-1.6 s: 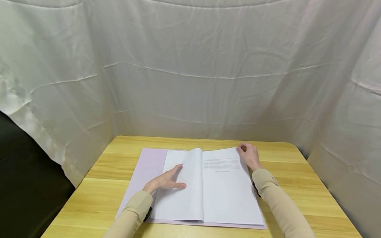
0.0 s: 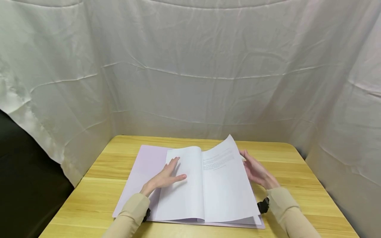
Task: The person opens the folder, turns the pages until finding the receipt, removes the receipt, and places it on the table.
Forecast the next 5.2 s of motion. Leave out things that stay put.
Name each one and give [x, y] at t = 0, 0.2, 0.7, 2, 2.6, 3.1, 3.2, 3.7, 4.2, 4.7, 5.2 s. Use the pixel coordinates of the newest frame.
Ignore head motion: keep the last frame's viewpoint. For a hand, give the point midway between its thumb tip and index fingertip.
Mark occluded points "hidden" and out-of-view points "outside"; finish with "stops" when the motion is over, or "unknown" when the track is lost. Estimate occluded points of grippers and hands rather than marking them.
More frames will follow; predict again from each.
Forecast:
white printed page: [228, 181] [227, 180] [223, 180] [212, 180] [200, 177] [196, 176] [195, 176] [189, 178] [184, 182] [181, 183] [180, 184]
left hand: [183, 166] [183, 165] [186, 164] [195, 160] [194, 157] [188, 160] [187, 161] [180, 163] [174, 167] [173, 169] [172, 170]
right hand: [240, 150] [239, 150] [233, 155] [218, 166] [213, 169] [216, 172] [217, 173] [223, 174] [228, 174] [231, 175] [233, 172]

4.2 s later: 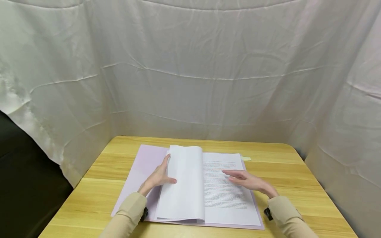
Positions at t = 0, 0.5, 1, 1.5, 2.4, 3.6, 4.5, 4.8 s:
left hand: [174, 167] [172, 170] [172, 171] [176, 173] [186, 178] unknown
right hand: [227, 175] [231, 176] [233, 173] [232, 166] [233, 156] [237, 151] stops

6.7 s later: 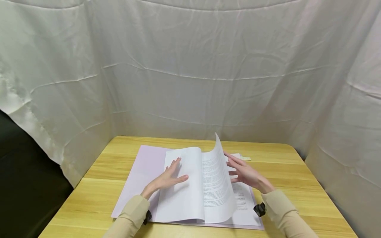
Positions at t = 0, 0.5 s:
right hand: [227, 156] [219, 163]

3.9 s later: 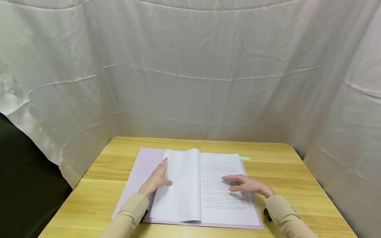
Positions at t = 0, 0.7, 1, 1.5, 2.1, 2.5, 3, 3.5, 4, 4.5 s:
left hand: [170, 170] [173, 172] [175, 173] [176, 174] [180, 177] [180, 178] unknown
right hand: [226, 184] [227, 177] [229, 173] [229, 166] [229, 159] [230, 156] [232, 152] [235, 152] stops

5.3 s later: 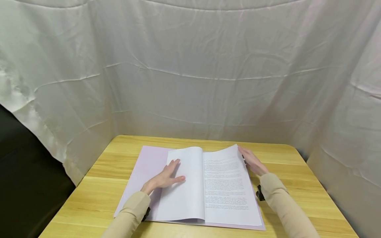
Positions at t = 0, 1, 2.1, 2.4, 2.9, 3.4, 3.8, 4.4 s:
white printed page: [227, 185] [223, 182] [205, 180] [198, 178] [194, 177] [187, 179] [183, 181] [180, 185]
left hand: [182, 168] [183, 163] [194, 155] [192, 155] [184, 158] [177, 159] [173, 160] [169, 165]
right hand: [235, 149] [230, 144] [211, 159] [210, 162] [214, 171] [224, 182] [228, 188] [233, 195]

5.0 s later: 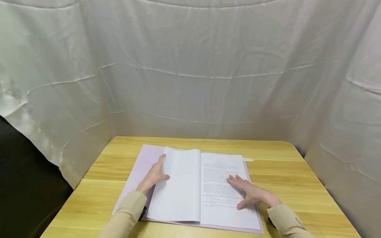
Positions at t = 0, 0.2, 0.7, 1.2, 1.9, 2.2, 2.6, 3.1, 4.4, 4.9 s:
left hand: [168, 166] [169, 167] [170, 168] [174, 174] [180, 180] stops
right hand: [233, 194] [233, 193] [234, 189] [234, 177] [234, 158] [235, 155] [235, 155] [238, 153] stops

